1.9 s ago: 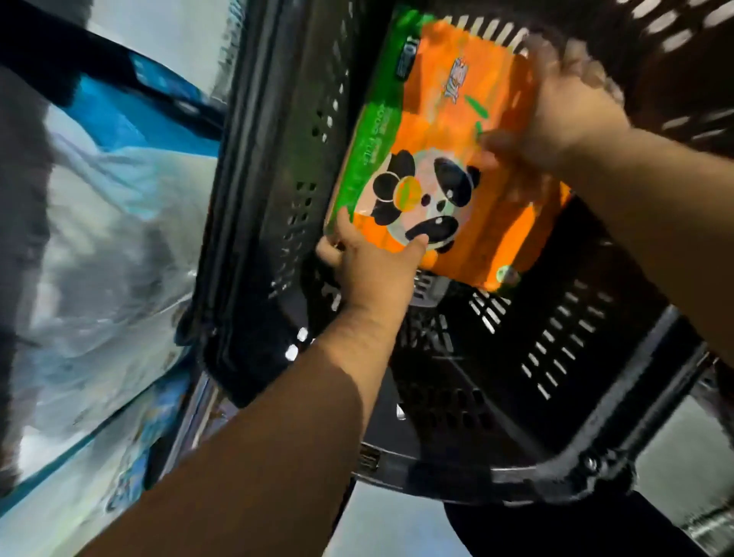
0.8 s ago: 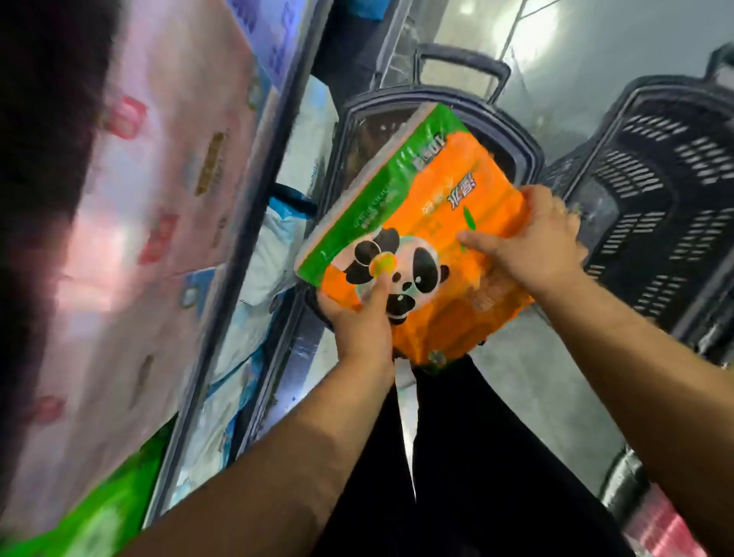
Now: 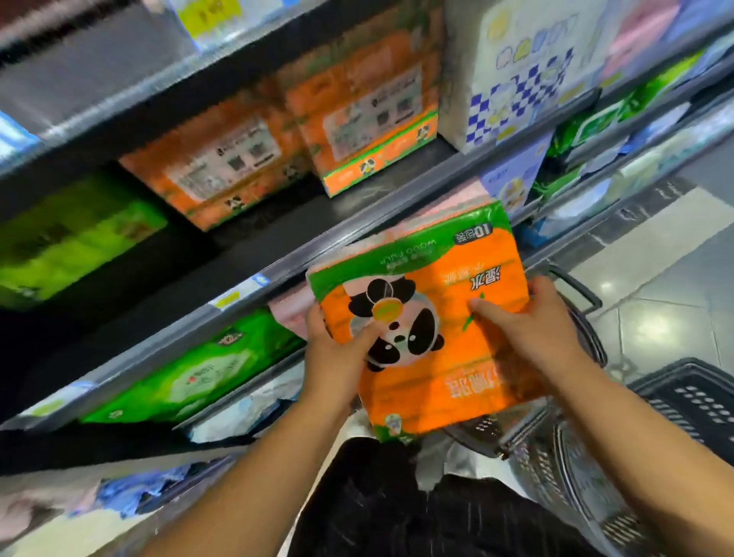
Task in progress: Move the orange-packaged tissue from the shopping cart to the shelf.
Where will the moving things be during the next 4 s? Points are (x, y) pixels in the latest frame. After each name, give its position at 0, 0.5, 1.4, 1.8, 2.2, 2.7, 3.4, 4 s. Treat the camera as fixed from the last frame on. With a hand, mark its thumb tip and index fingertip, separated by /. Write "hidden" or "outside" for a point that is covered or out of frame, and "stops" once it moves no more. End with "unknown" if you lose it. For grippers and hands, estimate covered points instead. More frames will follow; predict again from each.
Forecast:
orange panda tissue pack: (422, 322) (325, 305) (266, 210) (259, 187) (267, 195) (264, 196) (260, 188) (257, 195)
left hand: (377, 319)/(337, 289) (171, 307)/(164, 306) (96, 286)/(103, 305) (129, 235)/(126, 245) (200, 230)/(129, 218) (214, 215)/(157, 202) (225, 256)/(177, 242) (356, 328)/(345, 276)
right hand: (465, 297)/(504, 288) (330, 250)/(360, 239) (315, 182)/(328, 166) (299, 149)/(309, 145) (294, 180)/(306, 144) (315, 188)/(330, 176) (312, 219)/(319, 198) (409, 324)/(422, 282)

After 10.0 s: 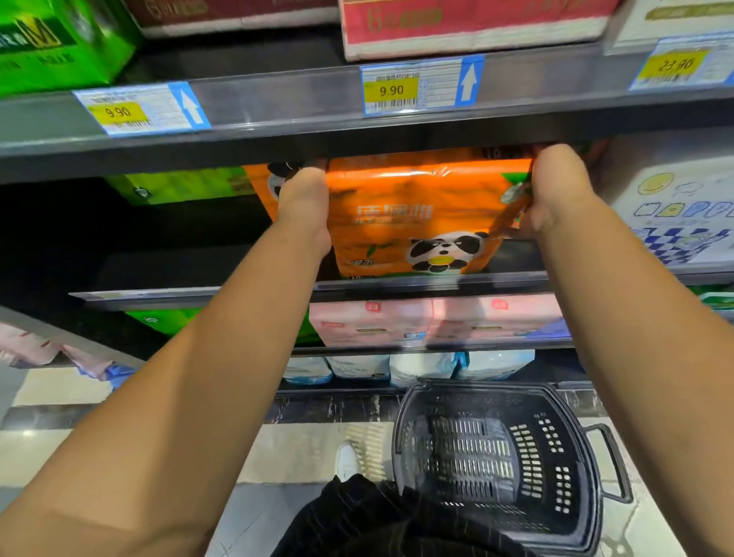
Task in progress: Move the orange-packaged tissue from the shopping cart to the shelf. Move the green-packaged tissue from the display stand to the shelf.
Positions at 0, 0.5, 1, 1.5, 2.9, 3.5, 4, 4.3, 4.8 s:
left hand: (317, 169)/(324, 175) (360, 196)/(349, 190) (368, 231)/(339, 208) (310, 316)/(259, 253) unknown
right hand: (521, 154)/(507, 156) (504, 184)/(507, 176) (477, 229)/(496, 214) (378, 296)/(395, 240) outside outside outside outside outside

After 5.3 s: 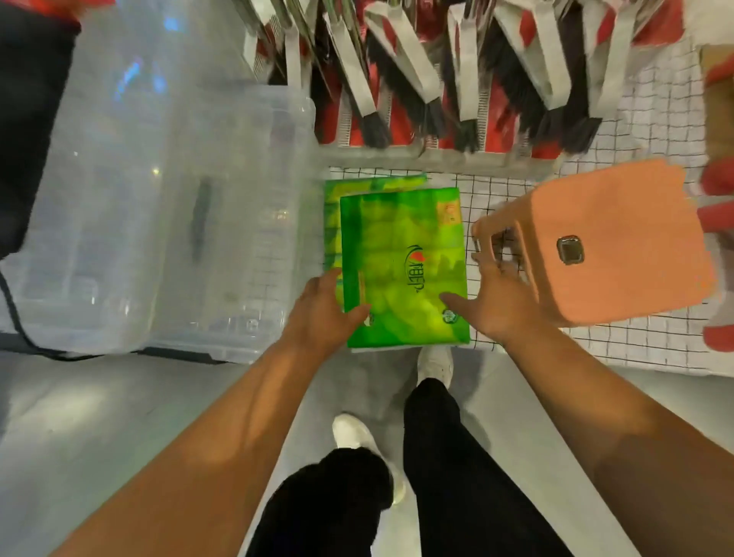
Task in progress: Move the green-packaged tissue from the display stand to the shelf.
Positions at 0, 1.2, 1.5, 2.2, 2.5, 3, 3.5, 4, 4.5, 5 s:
green tissue pack with heart logo: (404, 268) (422, 292) (474, 393) hidden hidden hidden hidden hidden hidden hidden
left hand: (367, 304)/(338, 267) (373, 282)/(343, 250) (400, 345)/(363, 260) unknown
right hand: (440, 294)/(475, 250) (463, 286)/(496, 253) (558, 446)/(654, 378) unknown

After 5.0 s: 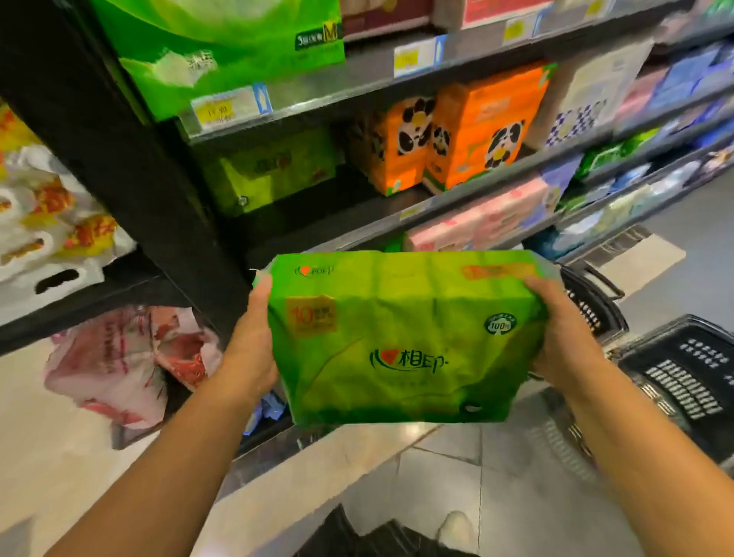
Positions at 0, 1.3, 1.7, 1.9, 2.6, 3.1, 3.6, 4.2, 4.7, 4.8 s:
green tissue pack with heart logo: (404, 339) (342, 148) (328, 171) (321, 178) (290, 171) (292, 172) (293, 166) hidden hidden hidden
left hand: (280, 273)/(317, 281) (267, 189)/(232, 185) (276, 211)/(227, 205) (274, 224)/(227, 214) (294, 203)/(240, 213) (293, 219)/(251, 207) (295, 292)/(262, 277) outside unknown
right hand: (522, 277)/(499, 271) (398, 125)/(392, 119) (363, 172)/(368, 166) (352, 181)/(367, 177) (326, 190)/(358, 161) (336, 200)/(349, 176) (311, 256)/(291, 230) outside outside outside

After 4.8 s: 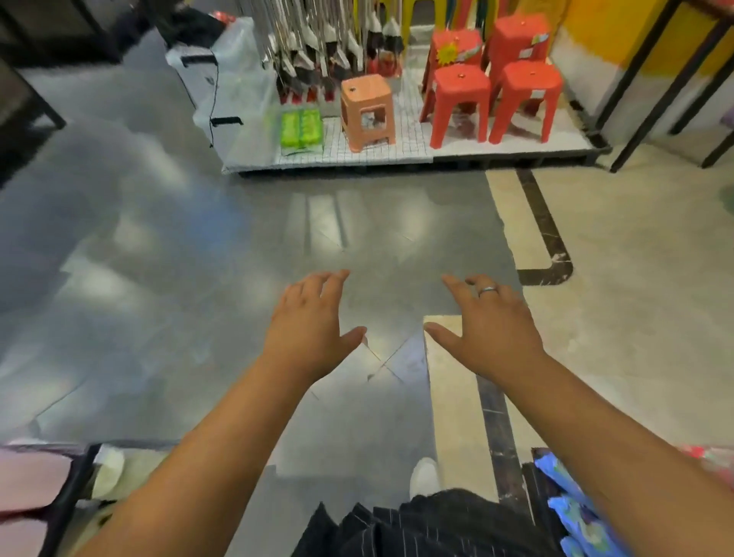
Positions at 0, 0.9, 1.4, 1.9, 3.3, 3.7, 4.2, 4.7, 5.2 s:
green tissue pack showing ten packets: (302, 130) (302, 130) (302, 130) (302, 130) (301, 128) (308, 138) (313, 135) (304, 107) (307, 59)
left hand: (366, 320)/(343, 261) (286, 91)/(273, 63) (267, 36)/(255, 18) (257, 38)/(251, 28) (297, 133)/(295, 147) (292, 141)/(285, 153) (293, 138)/(288, 148) (283, 106)/(282, 112) (293, 43)/(298, 51)
right hand: (426, 318)/(447, 267) (307, 91)/(319, 72) (281, 39)/(288, 27) (271, 44)/(279, 37) (303, 123)/(310, 116) (317, 125)/(329, 130) (322, 122)/(333, 130) (322, 99)/(337, 103) (324, 55)/(348, 65)

